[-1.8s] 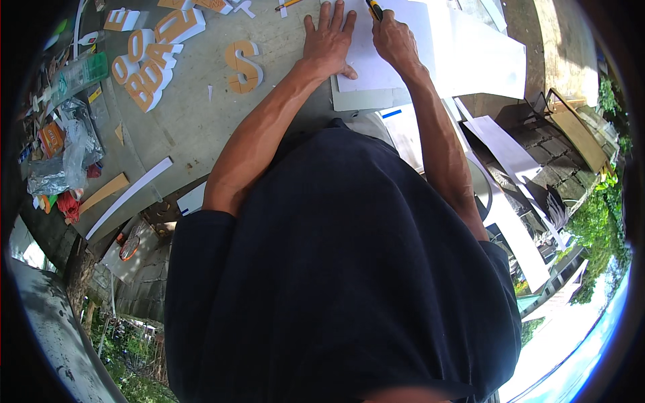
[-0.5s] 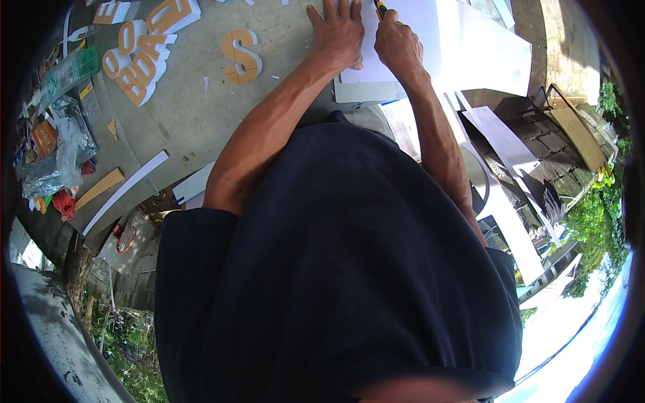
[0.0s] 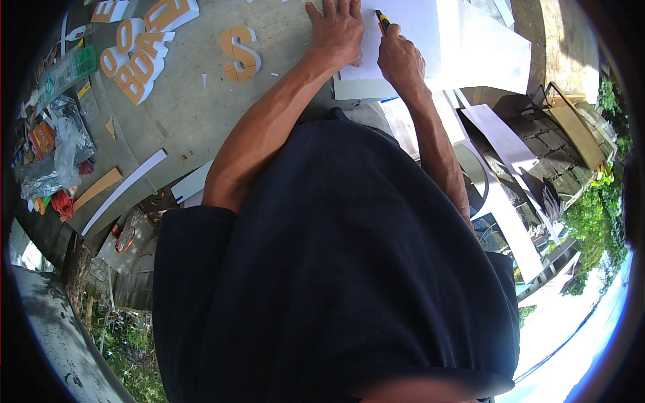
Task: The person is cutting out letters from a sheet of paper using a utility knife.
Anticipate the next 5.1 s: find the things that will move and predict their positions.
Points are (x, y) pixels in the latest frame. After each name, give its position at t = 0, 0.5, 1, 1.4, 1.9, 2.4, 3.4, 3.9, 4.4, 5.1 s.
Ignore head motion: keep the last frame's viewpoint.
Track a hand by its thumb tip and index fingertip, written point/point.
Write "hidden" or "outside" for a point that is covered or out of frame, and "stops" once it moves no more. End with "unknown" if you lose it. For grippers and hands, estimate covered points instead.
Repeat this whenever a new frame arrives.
yellow and black utility knife: (384, 23) (387, 45) (389, 71) (388, 89) (389, 97) (412, 76) (379, 10) (380, 10) (376, 7) (379, 20)
left hand: (356, 60)/outside (357, 59)/outside (355, 62)/outside (355, 63)/outside (350, 62)/outside (351, 7)/outside (353, 41)/outside stops
right hand: (386, 44)/(393, 41) (389, 63)/(395, 62) (390, 90)/(395, 87) (388, 104)/(394, 103) (388, 109)/(395, 110) (414, 76)/(411, 71) (375, 14)/(380, 17) (380, 15)/(382, 18) (372, 10)/(380, 15) (378, 30)/(386, 34)

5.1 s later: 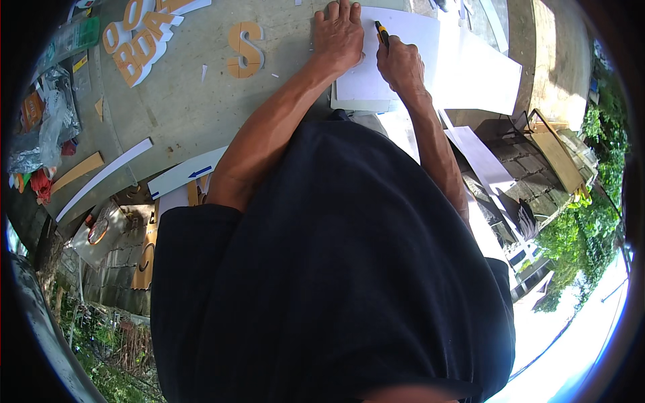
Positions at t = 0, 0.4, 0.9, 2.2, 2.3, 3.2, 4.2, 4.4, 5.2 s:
yellow and black utility knife: (383, 36) (384, 54) (385, 86) (474, 122) (470, 112) (545, 120) (434, 36) (423, 53) (428, 100)
large white sheet: (435, 60) (435, 60) (435, 60) (447, 69) (436, 59) (524, 72) (107, 167) (105, 184) (89, 160)
right hand: (381, 46)/(387, 50) (382, 62)/(389, 67) (383, 96)/(389, 100) (481, 107)/(477, 112) (476, 98)/(473, 100) (554, 119)/(550, 113) (416, 24)/(415, 23) (401, 45)/(406, 44) (408, 97)/(415, 97)

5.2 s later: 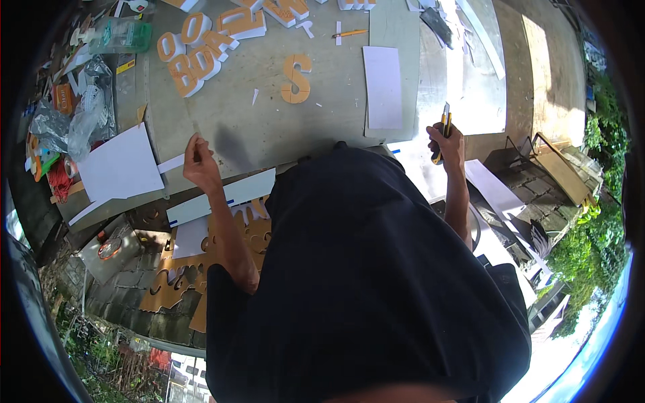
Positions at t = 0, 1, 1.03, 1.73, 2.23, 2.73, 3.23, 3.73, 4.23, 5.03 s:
yellow and black utility knife: (443, 129) (422, 79) (422, 79) (400, 66) (398, 66) (395, 65) (395, 67) (397, 68) (401, 74) (414, 92)
small white sheet piece with traced letter: (383, 88) (395, 76) (394, 77) (392, 77) (392, 78) (392, 78) (392, 78) (392, 78) (392, 78) (392, 70)
left hand: (202, 144)/(197, 138) (383, 105)/(372, 63) (383, 105)/(375, 63) (384, 97)/(379, 68) (387, 95)/(381, 66) (391, 94)/(384, 69) unknown
right hand: (427, 128)/(433, 128) (419, 76)/(414, 79) (420, 77)/(415, 80) (404, 74)/(408, 72) (402, 76)/(405, 72) (403, 77)/(407, 74) (406, 81)/(408, 76) (408, 83)/(411, 79) (409, 86)/(414, 83) (424, 107)/(427, 102)

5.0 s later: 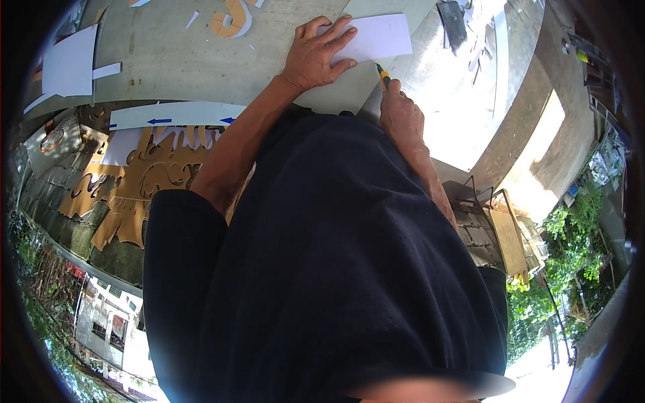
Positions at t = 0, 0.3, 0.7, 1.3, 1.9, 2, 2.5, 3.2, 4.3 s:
yellow and black utility knife: (385, 78) (401, 85) (421, 57) (418, 38) (474, 86) (460, 88) (386, 76) (380, 72) (382, 68)
small white sheet piece with traced letter: (367, 39) (362, 34) (372, 49) (358, 63) (349, 58) (351, 54) (364, 45) (363, 51) (363, 51)
left hand: (352, 63)/(355, 34) (350, 66)/(345, 21) (344, 71)/(361, 34) (348, 57)/(344, 42) (338, 29)/(334, 27) (341, 25)/(338, 20) (352, 64)/(351, 31) (354, 70)/(350, 36) (355, 70)/(351, 37)
right hand: (387, 99)/(394, 96) (398, 96)/(404, 98) (402, 54)/(411, 53) (395, 50)/(408, 47) (455, 80)/(462, 83) (449, 82)/(447, 87) (380, 83)/(385, 86) (374, 80)/(385, 83) (377, 78)/(386, 83)

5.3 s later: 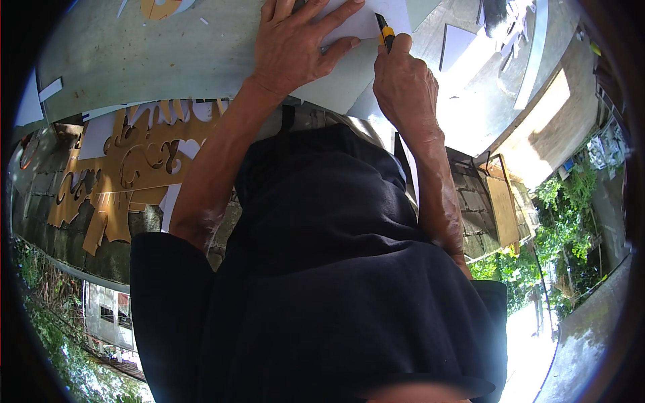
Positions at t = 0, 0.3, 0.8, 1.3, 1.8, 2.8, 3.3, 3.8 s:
yellow and black utility knife: (387, 33) (387, 33) (386, 35) (386, 38) (386, 39) (384, 53) (388, 61) (388, 36)
right hand: (379, 54)/(394, 56) (380, 54)/(395, 56) (379, 55)/(395, 58) (380, 56)/(394, 60) (379, 57)/(395, 60) (380, 73)/(393, 77) (384, 82)/(397, 85) (380, 53)/(394, 56)

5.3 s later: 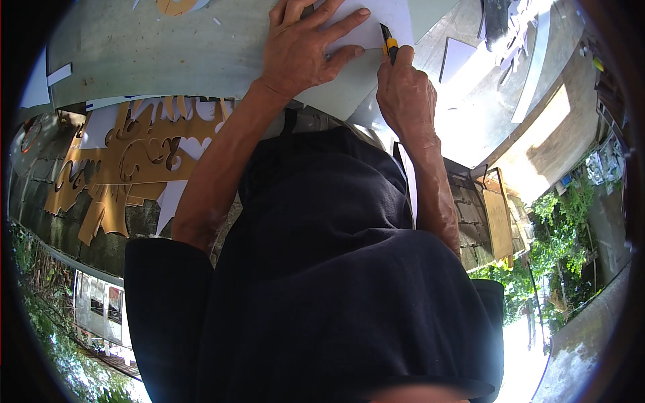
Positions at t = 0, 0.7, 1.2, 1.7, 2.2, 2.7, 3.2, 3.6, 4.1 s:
yellow and black utility knife: (390, 44) (388, 41) (391, 57) (389, 90) outside (417, 62) (387, 84) (375, 76) (414, 83)
right hand: (383, 62)/(396, 65) (384, 64)/(398, 66) (385, 77)/(399, 81) (389, 100)/(401, 105) (408, 2)/outside (405, 66)/(411, 66) (383, 84)/(384, 82) (376, 70)/(372, 75) (425, 67)/(408, 69)

